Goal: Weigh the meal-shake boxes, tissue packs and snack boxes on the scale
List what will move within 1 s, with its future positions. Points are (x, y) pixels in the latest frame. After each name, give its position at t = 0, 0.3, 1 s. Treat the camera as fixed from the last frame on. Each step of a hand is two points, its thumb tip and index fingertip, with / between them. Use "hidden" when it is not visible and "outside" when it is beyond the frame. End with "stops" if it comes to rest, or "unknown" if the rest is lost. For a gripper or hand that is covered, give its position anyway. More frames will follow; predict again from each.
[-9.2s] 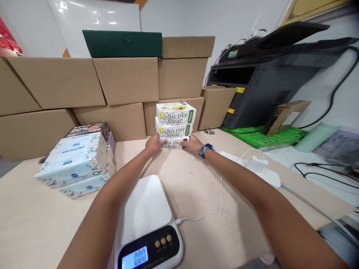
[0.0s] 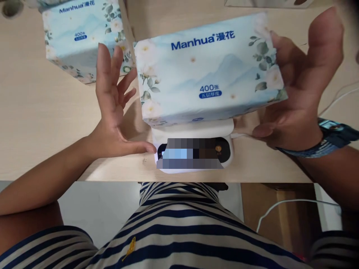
light blue Manhua tissue pack: (209, 71) (214, 65) (280, 5)
left hand: (140, 141)/(109, 46) (172, 179)/(121, 36) (120, 87)/outside

